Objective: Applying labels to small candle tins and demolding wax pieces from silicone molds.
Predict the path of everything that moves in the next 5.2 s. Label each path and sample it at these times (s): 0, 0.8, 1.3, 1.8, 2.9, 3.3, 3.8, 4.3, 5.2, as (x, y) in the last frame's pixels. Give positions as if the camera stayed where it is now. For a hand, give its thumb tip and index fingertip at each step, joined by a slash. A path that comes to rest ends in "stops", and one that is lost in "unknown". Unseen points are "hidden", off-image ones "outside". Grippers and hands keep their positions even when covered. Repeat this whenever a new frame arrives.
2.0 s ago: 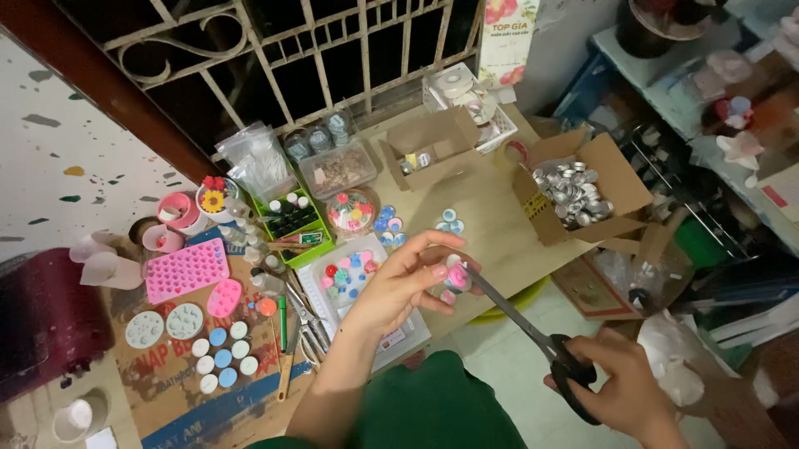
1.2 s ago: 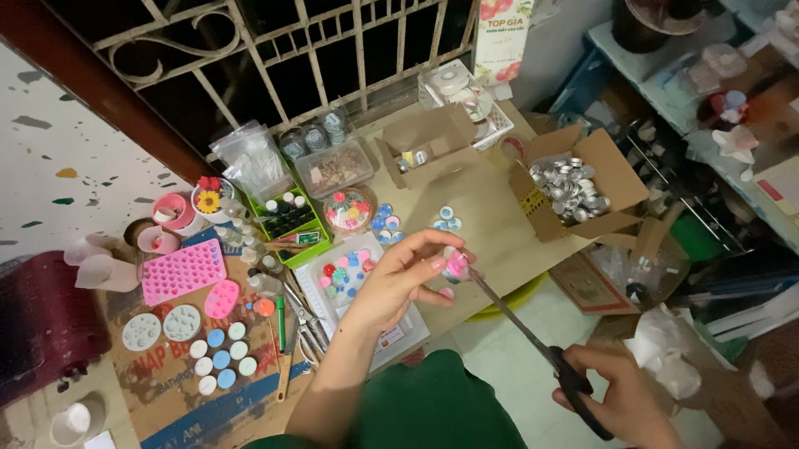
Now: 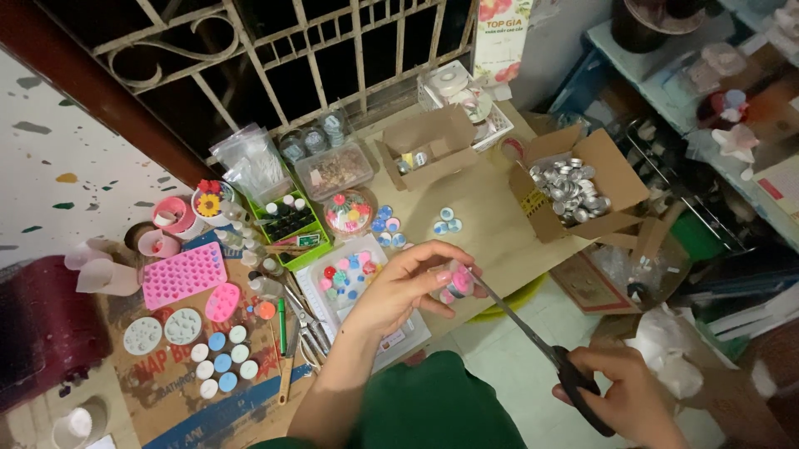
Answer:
black-handled scissors: (552, 355) (548, 355) (555, 362) (601, 344) (575, 362) (559, 347) (576, 326) (582, 348) (582, 361)
pink candle tin: (459, 281) (465, 278) (467, 282) (454, 257) (445, 262) stops
pink candle tin: (447, 297) (447, 297) (447, 297) (447, 297) (445, 290) (445, 289) (483, 252) (483, 280) (492, 291)
left hand: (451, 272)/(467, 262) (455, 272)/(474, 260) (460, 276)/(477, 262) (449, 273)/(463, 237) (454, 288)/(448, 267) (447, 299)/(442, 279) (483, 273)/(487, 244) (479, 300)/(502, 272) (487, 311)/(502, 288)
right hand: (555, 393)/(565, 383) (547, 390)/(564, 375) (551, 396)/(566, 389) (612, 370)/(588, 371) (563, 379)/(560, 409) (546, 369)/(554, 391) (573, 374)/(590, 338) (586, 402)/(591, 361) (583, 411)/(595, 385)

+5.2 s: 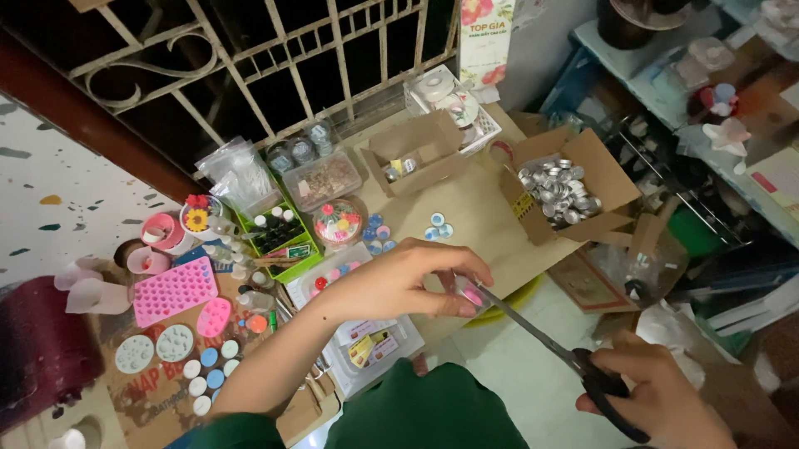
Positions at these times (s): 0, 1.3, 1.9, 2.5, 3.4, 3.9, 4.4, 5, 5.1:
black-handled scissors: (572, 360) (545, 363) (539, 351) (397, 338) (362, 342) stops
pink candle tin: (471, 293) (433, 300) (445, 280) (441, 280) hidden hidden hidden hidden hidden
small clear tub of labels: (318, 133) (318, 133) (318, 133) (318, 133) (318, 133) (311, 122) (303, 194) (364, 257) (368, 263)
left hand: (468, 313)/(484, 289) (437, 309)/(430, 300) (446, 295)/(435, 264) (299, 340)/(310, 342) (264, 304)/(252, 295) (271, 275)/(265, 267) (278, 187)/(280, 169) (342, 236)/(359, 225) (351, 241)/(366, 233)
right hand: (578, 411)/(590, 385) (536, 376)/(538, 402) (532, 370)/(538, 393) (418, 352)/(417, 334) (370, 241)/(369, 236) (313, 127)/(311, 119) (297, 199)/(293, 190) (345, 279)/(339, 271) (344, 278)/(343, 273)

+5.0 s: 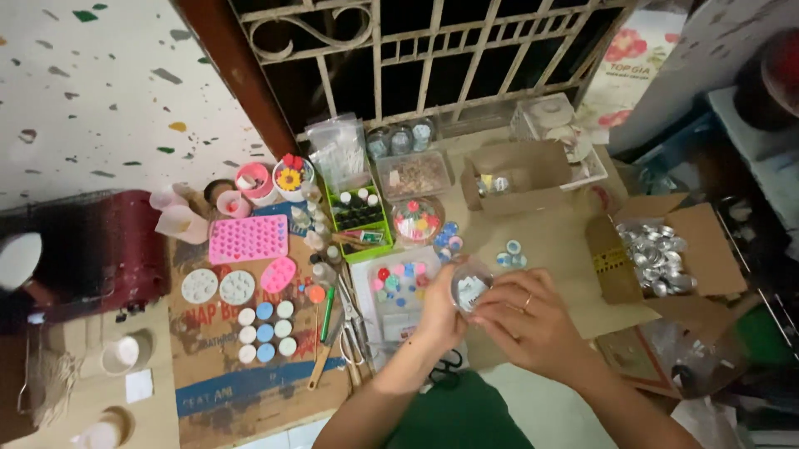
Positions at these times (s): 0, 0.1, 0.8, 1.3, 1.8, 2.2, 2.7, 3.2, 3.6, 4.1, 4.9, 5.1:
small clear tub of labels: (469, 291) (474, 300) (503, 327) (537, 354) (538, 352) (539, 349) (547, 344) (541, 344) (552, 344) (544, 339) (546, 330) (547, 321)
left hand: (457, 266)/(470, 257) (462, 272)/(476, 267) (491, 292)/(512, 310) (540, 319)/(534, 259) (547, 327)/(551, 276) (547, 321)/(552, 279) (553, 317)/(558, 273) (551, 311)/(557, 279) (563, 321)/(572, 279) (552, 311)/(556, 276) (556, 305)/(561, 268) (555, 296)/(559, 263)
right hand: (478, 324)/(475, 316) (484, 327)/(486, 323) (543, 319)/(542, 329) (566, 293)/(556, 292) (559, 366)/(572, 363) (561, 359)/(575, 358) (579, 336)/(561, 314) (563, 356)/(566, 354) (579, 347)/(575, 351) (592, 331)/(579, 339) (574, 329)/(575, 338) (582, 315)/(573, 324)

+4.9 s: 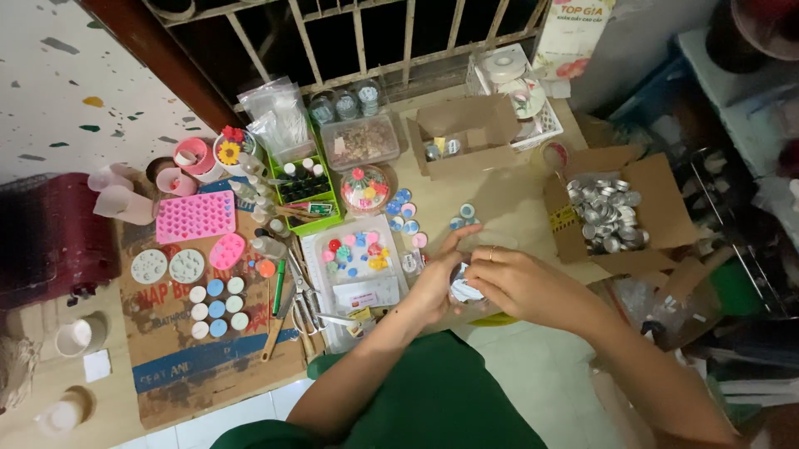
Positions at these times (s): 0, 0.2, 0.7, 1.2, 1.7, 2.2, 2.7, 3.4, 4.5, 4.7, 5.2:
small clear tub of labels: (466, 286) (470, 276) (458, 256) (458, 264) (449, 241) (449, 220) (448, 188) (478, 119) (468, 131) stops
white Matcha label: hidden hidden (500, 246) (490, 259) stops
small bunch of white labels: hidden hidden (500, 247) (483, 261) stops
left hand: (468, 259)/(479, 222) (469, 250)/(479, 217) (451, 232)/(450, 200) (453, 238)/(460, 217) (438, 224)/(455, 215) (444, 204)/(448, 200) (445, 188)/(434, 170) (396, 200)/(384, 195) (292, 213)/(309, 217) (260, 230)/(275, 240) (293, 241)/(302, 244)
right hand: (474, 282)/(478, 291) (485, 268)/(477, 277) (513, 244)/(507, 240) (514, 210)/(503, 209) (453, 263)/(437, 246) (446, 238)/(434, 218) (449, 190)/(447, 181) (474, 123)/(478, 125) (504, 233)/(505, 231) (499, 262)/(504, 255) (487, 263)/(496, 257)

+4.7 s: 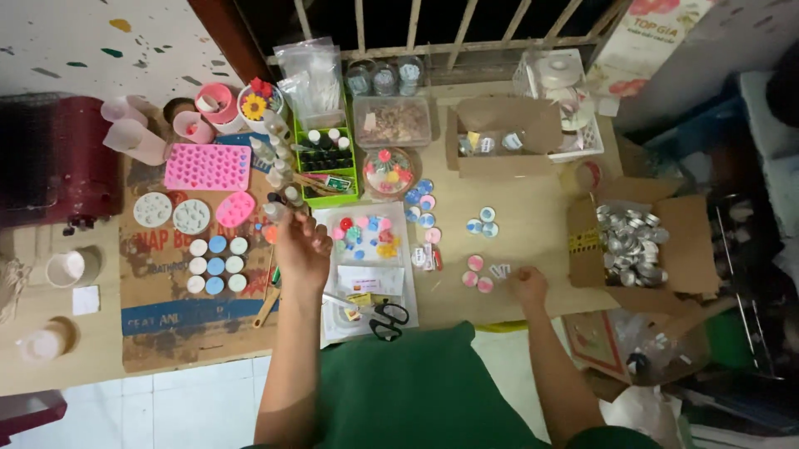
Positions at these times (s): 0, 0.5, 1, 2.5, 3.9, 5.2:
white Matcha label: (506, 269) (506, 269) (502, 264) (500, 291) (509, 288) (557, 287)
left hand: (286, 208)/(300, 222) (316, 224)/(325, 229) (355, 233)/(362, 238) (498, 303)/(507, 291) (509, 300)/(511, 285) (560, 293)/(579, 304)
right hand: (512, 276)/(518, 270) (501, 276)/(511, 271) (503, 269)/(507, 266) (515, 305)/(509, 302) (532, 306)/(533, 298) (554, 298)/(555, 301)

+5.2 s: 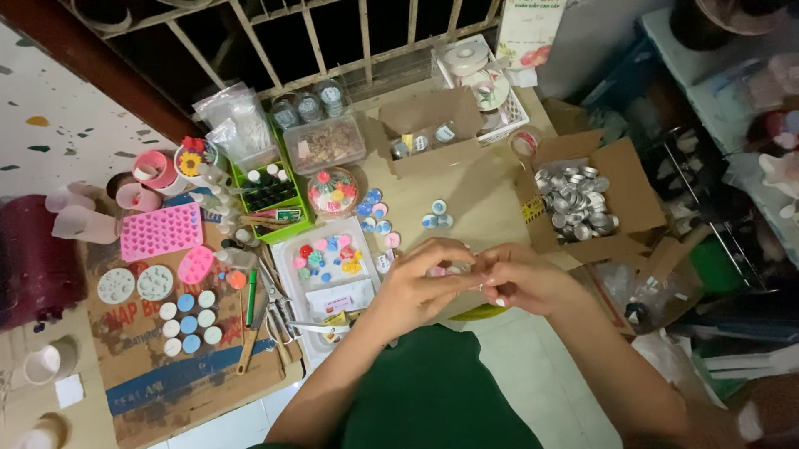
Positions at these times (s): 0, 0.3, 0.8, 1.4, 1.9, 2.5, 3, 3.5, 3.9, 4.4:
pink candle tin: hidden hidden (444, 248) (438, 255) (435, 260) (502, 234) (499, 261) (494, 277) (486, 280) (464, 260)
white Matcha label: (474, 268) (463, 246) (456, 243) (468, 249) (515, 293) (560, 245) (524, 274) (497, 280) (489, 283) (463, 263)
label backing paper: hidden (478, 229) (492, 226) (493, 230) (494, 233) hidden hidden hidden hidden hidden
left hand: (467, 274)/(483, 280) (453, 245)/(455, 241) (434, 220)/(450, 234) (450, 240)/(461, 248) (446, 291)/(449, 265) (496, 245)/(498, 218) (484, 278)/(509, 234) (479, 299)/(500, 246) (473, 302)/(492, 250) (451, 277)/(470, 228)
right hand: (485, 278)/(488, 280) (487, 235)/(490, 242) (488, 230)/(489, 223) (470, 249)/(474, 250) (521, 292)/(523, 293) (576, 242)/(572, 247) (543, 275)/(539, 272) (517, 283)/(517, 278) (502, 283)/(508, 278) (464, 257)/(497, 240)

